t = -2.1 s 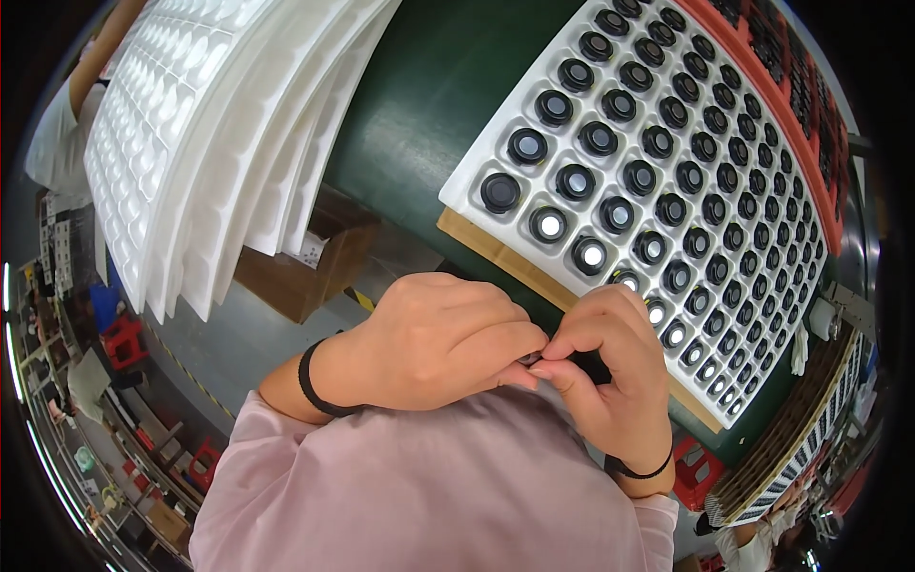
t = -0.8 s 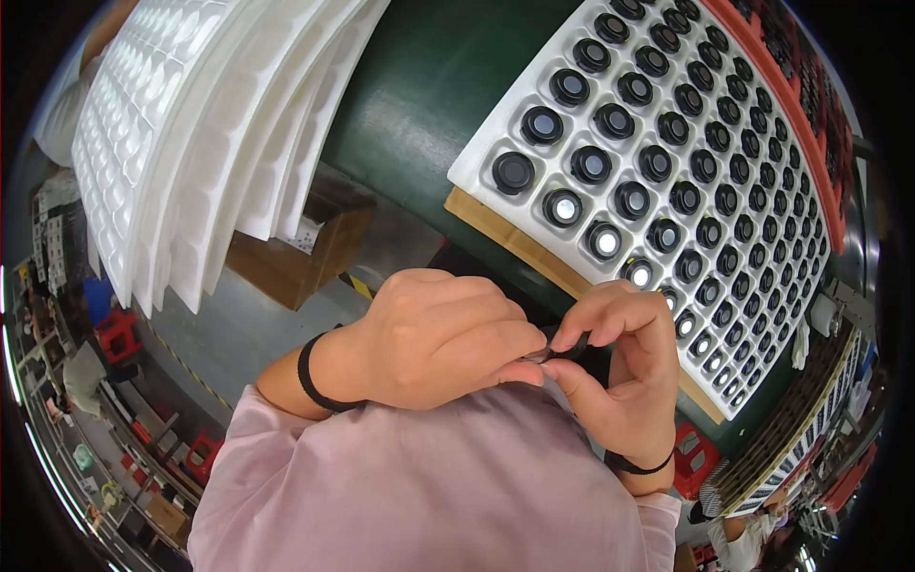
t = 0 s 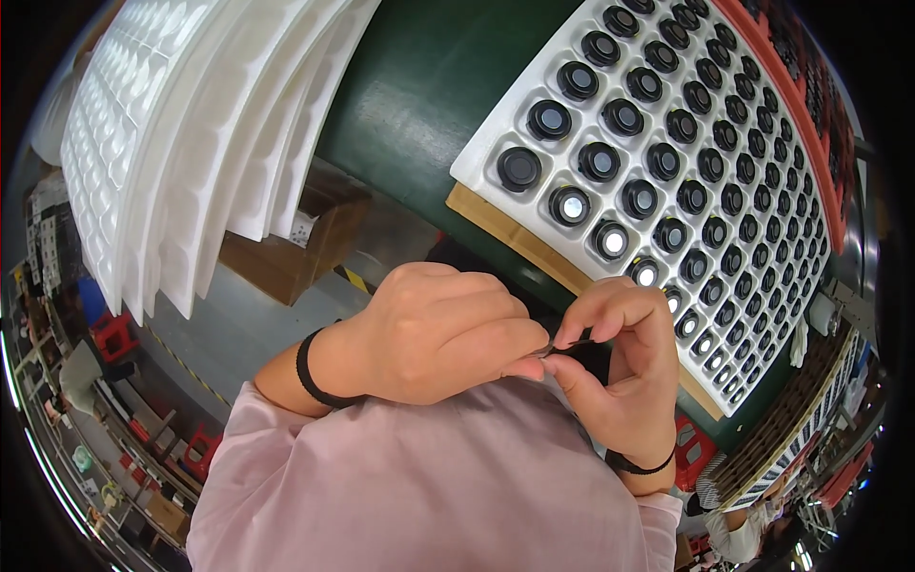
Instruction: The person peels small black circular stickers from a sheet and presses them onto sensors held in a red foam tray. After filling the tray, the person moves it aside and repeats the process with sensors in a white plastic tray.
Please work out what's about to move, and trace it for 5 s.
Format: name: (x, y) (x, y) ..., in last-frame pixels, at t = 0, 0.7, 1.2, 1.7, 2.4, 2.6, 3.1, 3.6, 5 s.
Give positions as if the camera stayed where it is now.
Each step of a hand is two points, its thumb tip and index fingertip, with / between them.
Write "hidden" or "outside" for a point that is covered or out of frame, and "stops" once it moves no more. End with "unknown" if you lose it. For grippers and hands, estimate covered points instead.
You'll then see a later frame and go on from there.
clear sheet of black stickers: (543, 350) (512, 324) (517, 274) (516, 286) (564, 307) (575, 309) (593, 317) (586, 319) hidden
round black sticker: hidden hidden (558, 312) (565, 266) (572, 206) stops
round black sticker: (579, 340) (583, 309) (584, 286) (591, 238) (596, 174) (594, 174) (588, 177) (586, 178) (616, 238)
left hand: (533, 381)/(522, 341) (522, 338)/(504, 288) (531, 269)/(505, 220) (535, 259)/(507, 223) (589, 298)/(552, 259) (595, 298)/(559, 260) (602, 302)/(579, 268) (593, 303)/(577, 267) (678, 348)/(662, 316)
right hand: (542, 357)/(597, 335) (539, 319)/(574, 300) (565, 252)/(583, 210) (568, 261)/(582, 242) (612, 183)/(634, 154) (618, 183)/(640, 157) (637, 191)/(658, 166) (630, 190)/(651, 167) (717, 257)/(725, 251)

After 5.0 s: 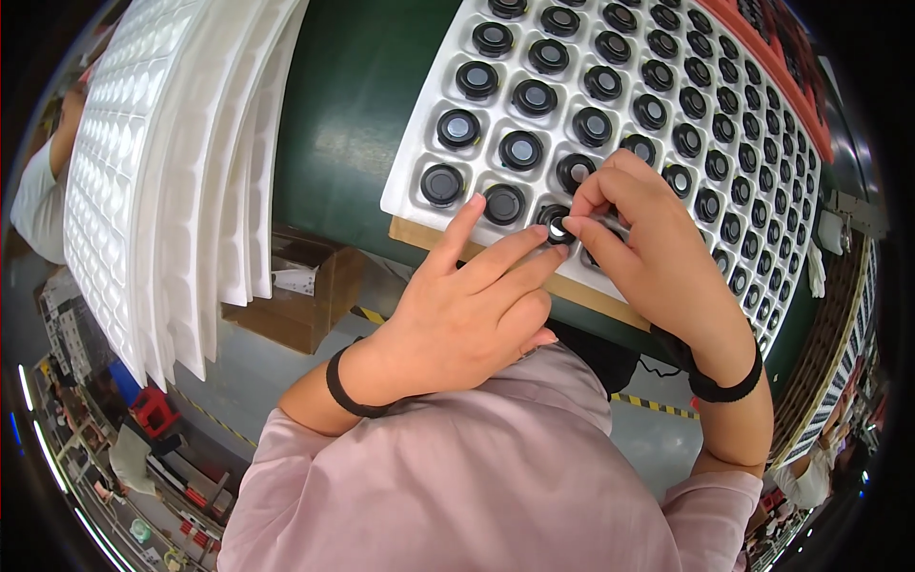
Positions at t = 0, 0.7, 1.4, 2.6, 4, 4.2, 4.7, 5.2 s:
clear sheet of black stickers: hidden hidden (604, 405) (727, 420) (697, 374) (692, 372) (686, 371) (685, 371)
left hand: (552, 341)/(516, 312) (561, 339)/(528, 317) (594, 407)/(583, 365) (710, 430)/(727, 413) (676, 376)/(671, 349) (672, 372)/(665, 346) (665, 372)/(656, 347) (662, 372)/(653, 349)
right hand: (581, 224)/(591, 214) (585, 229)/(598, 221) (634, 365)/(654, 343) (730, 424)/(745, 422) (724, 282)/(729, 282) (718, 278)/(725, 279) (709, 276)/(717, 276) (705, 275)/(714, 276)

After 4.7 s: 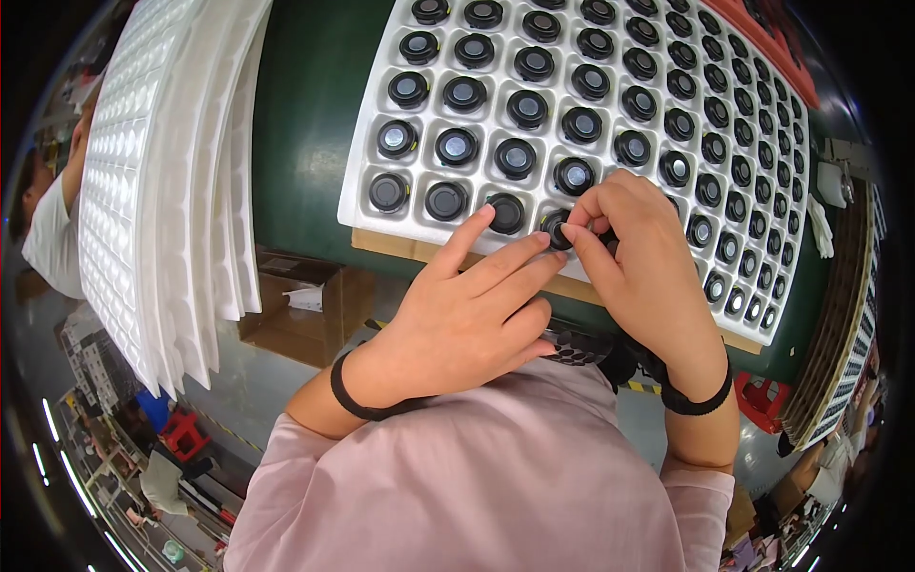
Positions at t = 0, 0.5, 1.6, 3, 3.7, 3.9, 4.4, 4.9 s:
clear sheet of black stickers: (572, 345) (570, 346) (713, 375) (709, 383) (691, 366) (683, 356) (666, 341) (665, 343)
left hand: (546, 347)/(516, 319) (543, 348)/(514, 321) (685, 384)/(704, 354) (684, 390)/(706, 367) (664, 375)/(672, 336) (655, 363)/(659, 331) (634, 343)/(632, 315) (632, 348)/(633, 322)
right hand: (580, 228)/(591, 226) (574, 228)/(587, 227) (703, 387)/(721, 368) unknown

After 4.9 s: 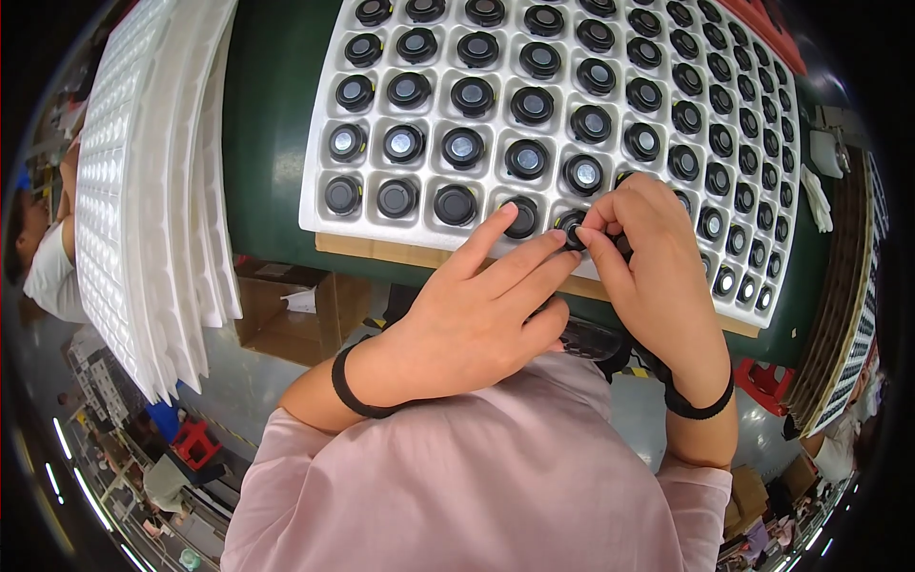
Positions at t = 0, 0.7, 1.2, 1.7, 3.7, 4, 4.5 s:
clear sheet of black stickers: (586, 340) (632, 361) (732, 379) (744, 390) (704, 361) (702, 367) (728, 364)
left hand: (547, 345)/(537, 316) (598, 368)/(597, 331) (703, 391)/(722, 359) (717, 393)/(740, 369) (691, 354)/(677, 334) (686, 359)/(675, 342) unknown
right hand: (596, 231)/(605, 228) (657, 305)/(673, 289) (723, 389)/(746, 369) (747, 391)/(764, 388) (726, 263)/(735, 262) (722, 268)/(731, 267) (720, 274)/(729, 272)

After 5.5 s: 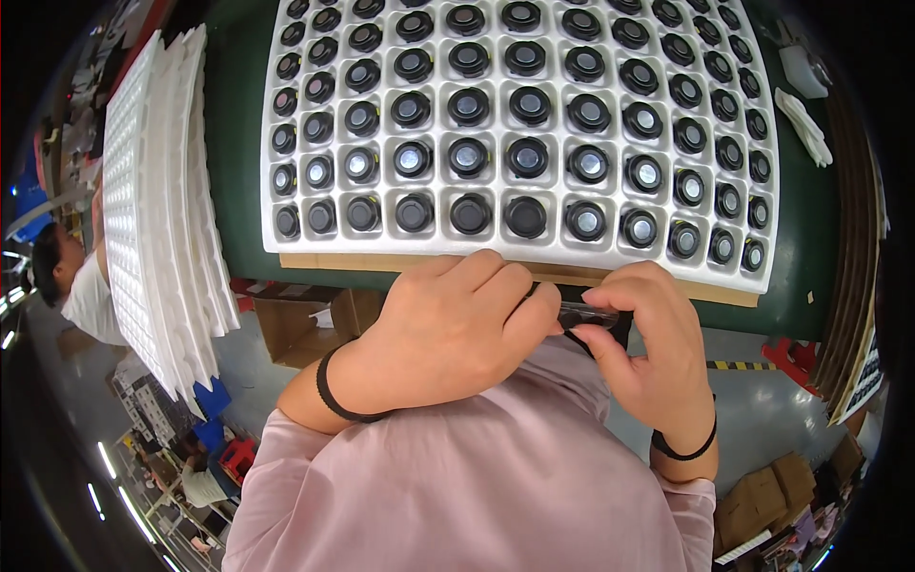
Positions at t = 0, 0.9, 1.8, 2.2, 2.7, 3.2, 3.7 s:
clear sheet of black stickers: (583, 317) (652, 319) (607, 308) (598, 315) (588, 322) (593, 323) (643, 310)
left hand: (536, 332)/(532, 297) (620, 325)/(626, 303) (581, 302)/(567, 276) unknown
right hand: (583, 331)/(596, 306) (665, 329)/(670, 306) (625, 203)/(638, 192) (612, 208)/(623, 202) (604, 211)/(616, 204) (623, 228)/(633, 212) (659, 320)/(673, 305)

